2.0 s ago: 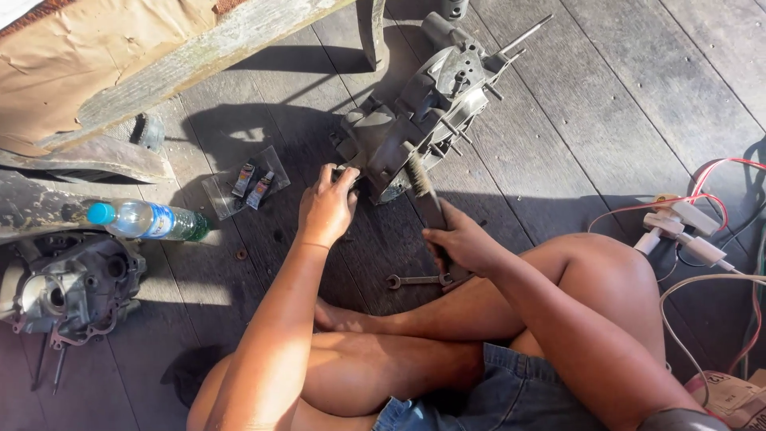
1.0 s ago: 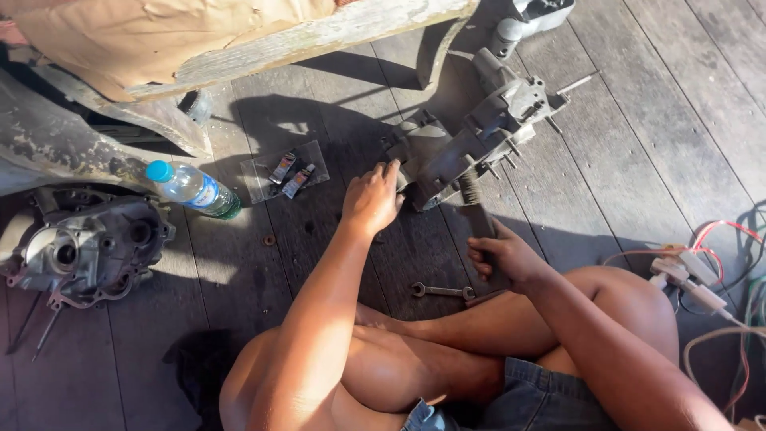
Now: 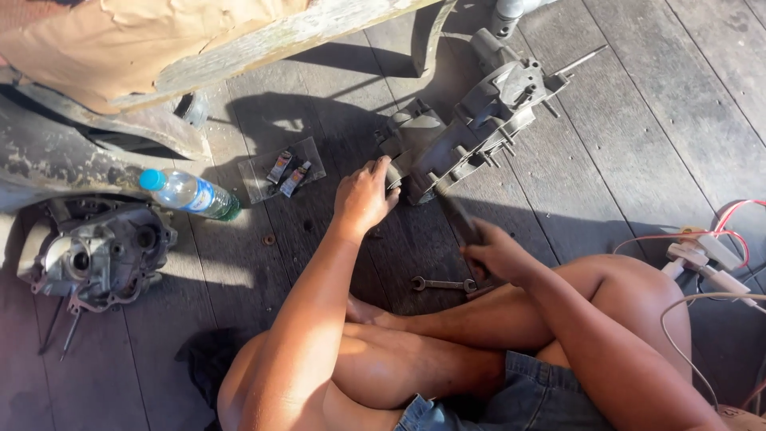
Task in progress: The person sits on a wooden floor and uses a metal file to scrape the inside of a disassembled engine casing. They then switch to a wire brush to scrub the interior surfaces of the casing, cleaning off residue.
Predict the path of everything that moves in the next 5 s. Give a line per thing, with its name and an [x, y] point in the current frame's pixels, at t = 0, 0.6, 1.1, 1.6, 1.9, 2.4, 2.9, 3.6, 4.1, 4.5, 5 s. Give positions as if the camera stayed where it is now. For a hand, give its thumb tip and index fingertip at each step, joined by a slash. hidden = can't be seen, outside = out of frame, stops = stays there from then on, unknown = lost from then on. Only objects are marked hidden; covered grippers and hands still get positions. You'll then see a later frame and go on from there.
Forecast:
flat metal file: [461, 224] [468, 222] [452, 227] [453, 222] [449, 241] [454, 236] [472, 261] stops
right hand: [461, 251]/[459, 237] [471, 249]/[466, 236] [449, 237]/[448, 217] [455, 241]/[454, 210] [442, 241]/[439, 217] [454, 237]/[444, 218] [438, 251]/[436, 214] [408, 236]/[410, 200] [430, 223]/[424, 195] [433, 220]/[425, 194] [448, 218]/[436, 191]

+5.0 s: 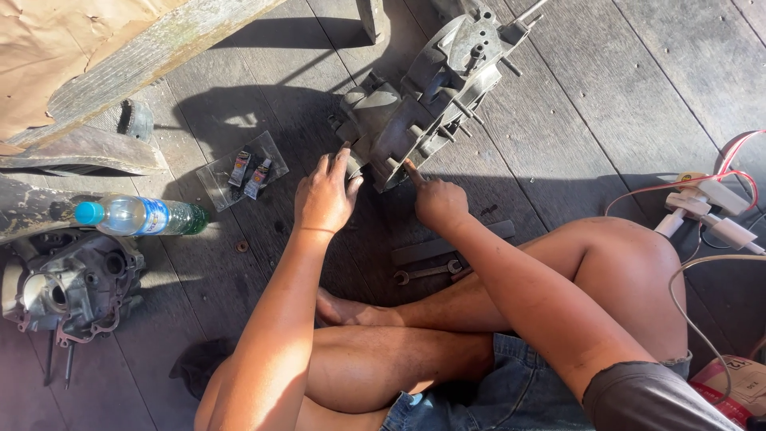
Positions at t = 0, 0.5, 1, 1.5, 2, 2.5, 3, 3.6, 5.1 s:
flat metal file: [452, 242] [452, 242] [452, 242] [452, 242] [452, 242] [454, 244] [455, 188] [424, 206] [481, 174]
right hand: [427, 197]/[412, 168] [430, 193]/[414, 164] [430, 200]/[420, 165] [423, 210]/[405, 174] [429, 202]/[409, 169] [481, 247]/[475, 212] [488, 211]/[494, 184] [439, 236]/[452, 207] [496, 192]/[514, 182]

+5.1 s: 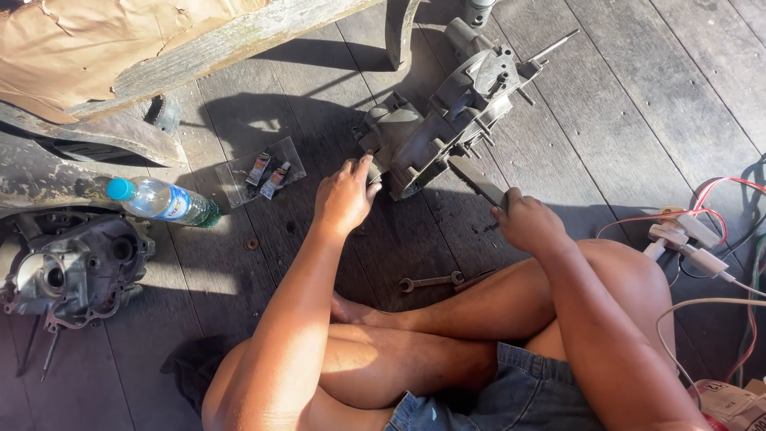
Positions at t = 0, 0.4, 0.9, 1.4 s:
flat metal file: [488, 192] [458, 214] [446, 209] [426, 226]
right hand: [497, 211]/[512, 204] [463, 232]/[477, 227] [451, 227]/[466, 208] [428, 252]/[432, 231]

